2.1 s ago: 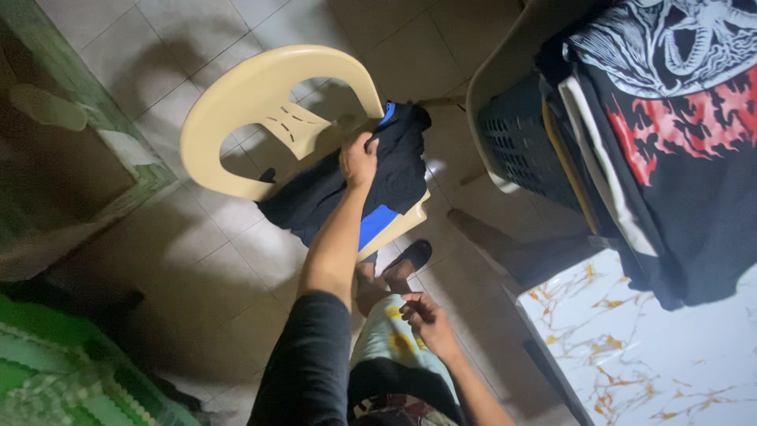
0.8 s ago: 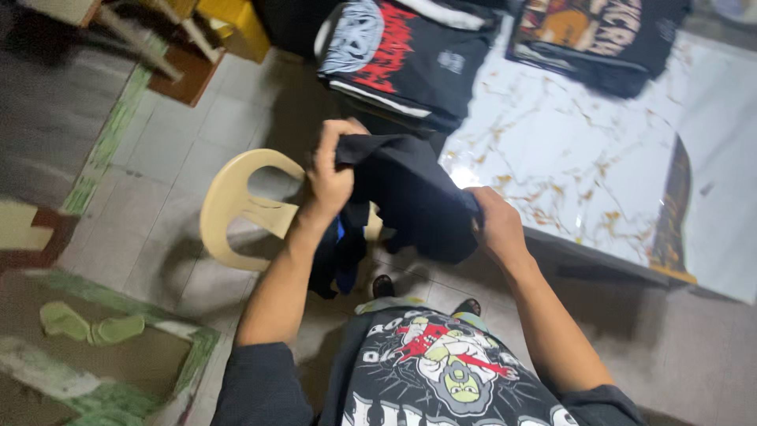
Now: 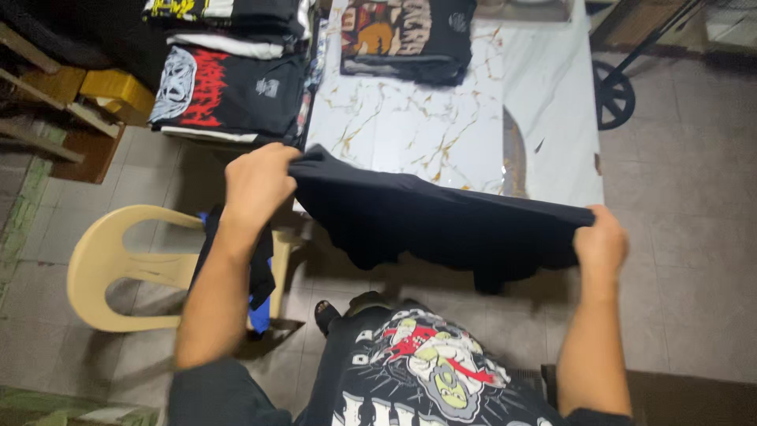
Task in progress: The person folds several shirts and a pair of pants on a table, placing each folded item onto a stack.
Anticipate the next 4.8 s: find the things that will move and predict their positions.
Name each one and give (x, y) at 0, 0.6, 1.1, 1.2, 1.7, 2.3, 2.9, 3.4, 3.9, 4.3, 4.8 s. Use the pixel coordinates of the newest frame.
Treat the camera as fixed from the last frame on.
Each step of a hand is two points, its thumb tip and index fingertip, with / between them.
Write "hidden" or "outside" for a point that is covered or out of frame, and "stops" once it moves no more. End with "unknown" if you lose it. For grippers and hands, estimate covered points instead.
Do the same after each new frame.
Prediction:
black T-shirt with small blue and yellow logo: (432, 227) (460, 112) (480, 71) (458, 89) (421, 153) (418, 149) (419, 151) (421, 154) (439, 69) (430, 100) (421, 147)
left hand: (287, 179)/(298, 163) outside (290, 78)/(281, 67) (291, 123)/(289, 114) (286, 220)/(292, 210) (294, 177)/(296, 174) (292, 197)/(288, 197) (287, 202)/(287, 202) (258, 26)/(256, 29) (268, 127)/(257, 121) (290, 197)/(280, 187)
right hand: (589, 231)/(586, 208) (670, 78)/(672, 43) (710, 135)/(706, 114) (649, 177)/(642, 160) (533, 231)/(525, 221) (534, 191)/(533, 189) (524, 203)/(528, 208) (536, 204)/(539, 205) (615, 61)/(614, 65) (586, 145)/(594, 146) (536, 211)/(547, 206)

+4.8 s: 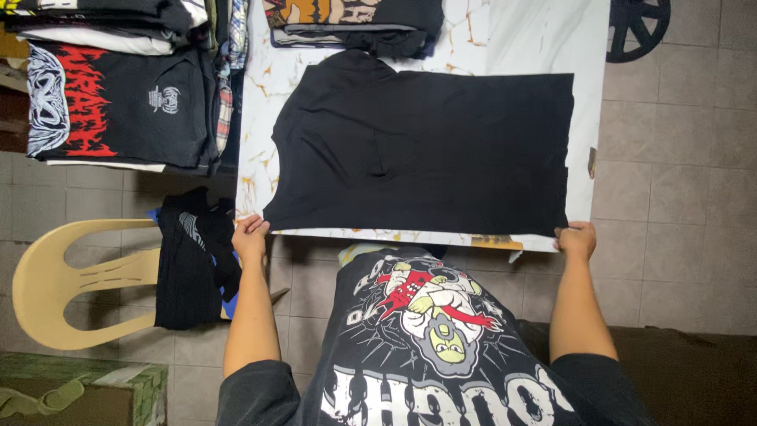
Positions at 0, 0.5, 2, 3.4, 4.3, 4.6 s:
black T-shirt with small blue and yellow logo: (420, 151) (421, 157) (431, 170) (423, 191) (430, 190) (428, 187)
left hand: (269, 218)/(256, 208) (302, 167)/(300, 154) (314, 130)/(307, 113) (285, 153)/(284, 150) (285, 133)/(277, 134) (269, 140)/(264, 136)
right hand: (557, 229)/(572, 222) (423, 180)/(424, 163) (511, 154)/(514, 138) (576, 176)/(579, 170) (549, 196)/(565, 184) (551, 194)/(582, 184)

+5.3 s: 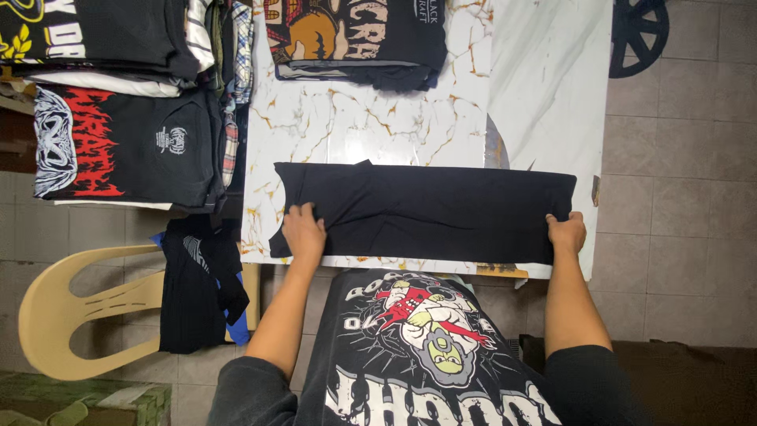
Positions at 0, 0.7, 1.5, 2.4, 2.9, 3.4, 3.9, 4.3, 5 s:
black T-shirt with small blue and yellow logo: (426, 213) (420, 215) (370, 209) (332, 219) (392, 184) (383, 48) (377, 47) (384, 110) (358, 217)
stack of folded shirts with orange graphic print: (357, 38) (357, 38) (357, 38) (357, 38) (357, 38) (364, 30) (368, 25) (372, 97) (341, 232)
left hand: (320, 222)/(311, 207) (388, 232)/(388, 207) (321, 213)/(315, 194) (370, 221)/(359, 202) (326, 148)/(338, 132) (292, 25)/(292, 17) (314, 33)/(310, 49) (318, 112)/(328, 125) (292, 233)/(303, 233)
right hand: (547, 215)/(573, 214) (541, 210)/(554, 208) (422, 227)/(425, 215) (386, 258)/(376, 227) (449, 184)/(433, 184) (447, 38)/(450, 17) (419, 9)/(432, 19) (426, 76)/(438, 89) (392, 186)/(399, 172)

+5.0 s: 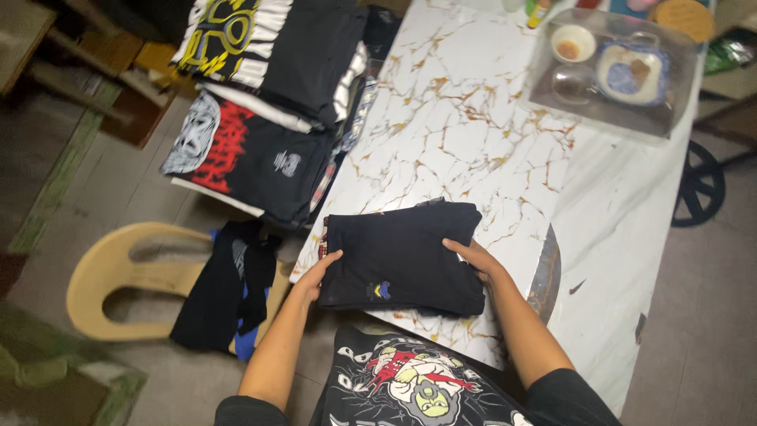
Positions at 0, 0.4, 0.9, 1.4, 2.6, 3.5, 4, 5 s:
black T-shirt with small blue and yellow logo: (400, 260) (391, 279) (330, 268) (250, 164) (235, 155) stops
stack of folded shirts with orange graphic print: (397, 265) (389, 285) (329, 275) (254, 175) hidden hidden hidden hidden
small plain black shirt with grey label: (258, 282) (258, 282) (258, 282) (258, 282) (258, 282) (244, 253) (270, 319) outside
left hand: (340, 254)/(345, 259) (326, 279)/(334, 275) (234, 256)/(227, 224) (172, 120)/(195, 122) (249, 321)/(254, 321) (264, 296)/(267, 295) (279, 299)/(279, 308) (372, 380)/(387, 366)
right hand: (445, 242)/(448, 234) (442, 255)/(436, 255) (417, 238)/(410, 227) (316, 155)/(325, 147) (293, 323)/(294, 319) (299, 333)/(296, 327) (311, 320)/(310, 302) outside/(481, 405)

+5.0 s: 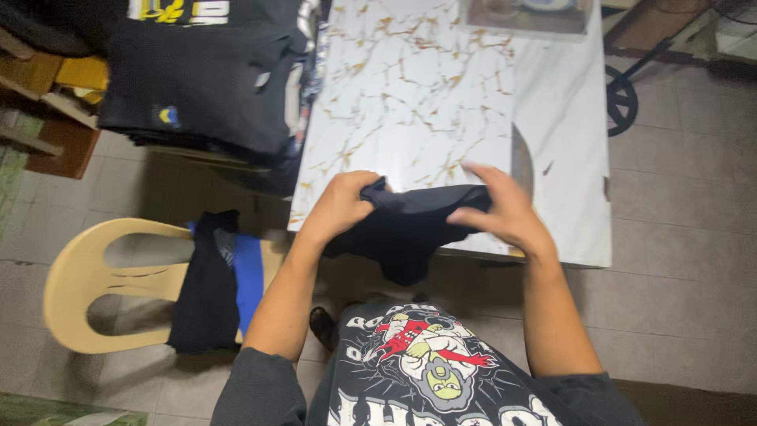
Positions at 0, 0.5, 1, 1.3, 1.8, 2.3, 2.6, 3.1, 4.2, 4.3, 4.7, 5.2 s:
small plain black shirt with grey label: (410, 227) (461, 151) (501, 63) (515, 34) (456, 122) (455, 125) (455, 130) (446, 137) (452, 138) (451, 146) (453, 140) (454, 136)
left hand: (379, 201)/(388, 187) (422, 179)/(417, 158) (391, 61)/(387, 59) (378, 37)/(389, 3) (355, 173)/(361, 159) (347, 195)/(361, 181) (353, 199)/(355, 192) (354, 178)/(346, 176) (376, 116)/(366, 99) (374, 123)/(363, 112) (370, 116)/(363, 111) (363, 119)/(357, 120)
right hand: (456, 217)/(468, 168) (474, 108)/(469, 94) (603, 18)/(606, 14) (630, 56)/(641, 38) (540, 192)/(527, 180) (546, 212)/(526, 195) (545, 213)/(526, 198) (521, 185)/(529, 191) (503, 140)/(500, 123) (502, 146)/(502, 143) (518, 139)/(526, 138) (536, 150)/(540, 145)

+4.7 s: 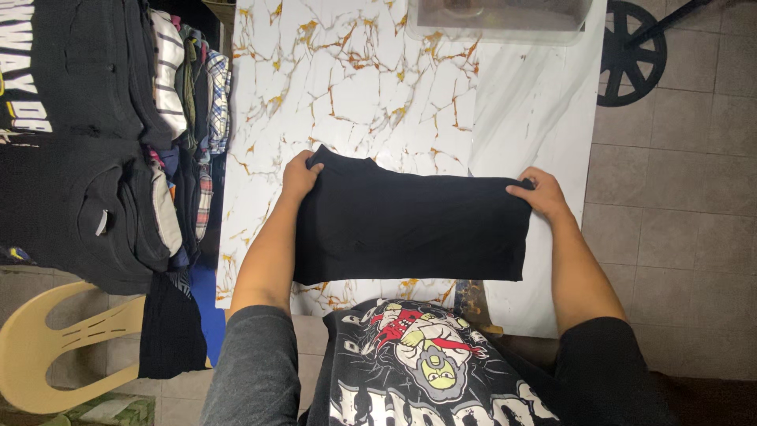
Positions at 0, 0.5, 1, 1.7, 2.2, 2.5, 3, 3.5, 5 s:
small plain black shirt with grey label: (412, 225) (408, 230) (404, 247) (351, 250) (354, 240) (329, 253) (371, 262) (370, 208) (304, 92)
left hand: (321, 164)/(313, 156) (305, 187)/(299, 183) (322, 236)/(318, 215) (308, 233)/(328, 223) (312, 247)/(301, 229) (370, 262)/(358, 240) (354, 257)/(366, 242) (309, 183)/(324, 165) (308, 349)/(303, 339)
right hand: (507, 190)/(518, 187) (527, 208)/(533, 203) (495, 232)/(522, 230) (344, 241)/(355, 224) (405, 233)/(428, 222) (377, 248)/(378, 230) (412, 231)/(396, 235) (432, 198)/(419, 191) (327, 302)/(319, 298)

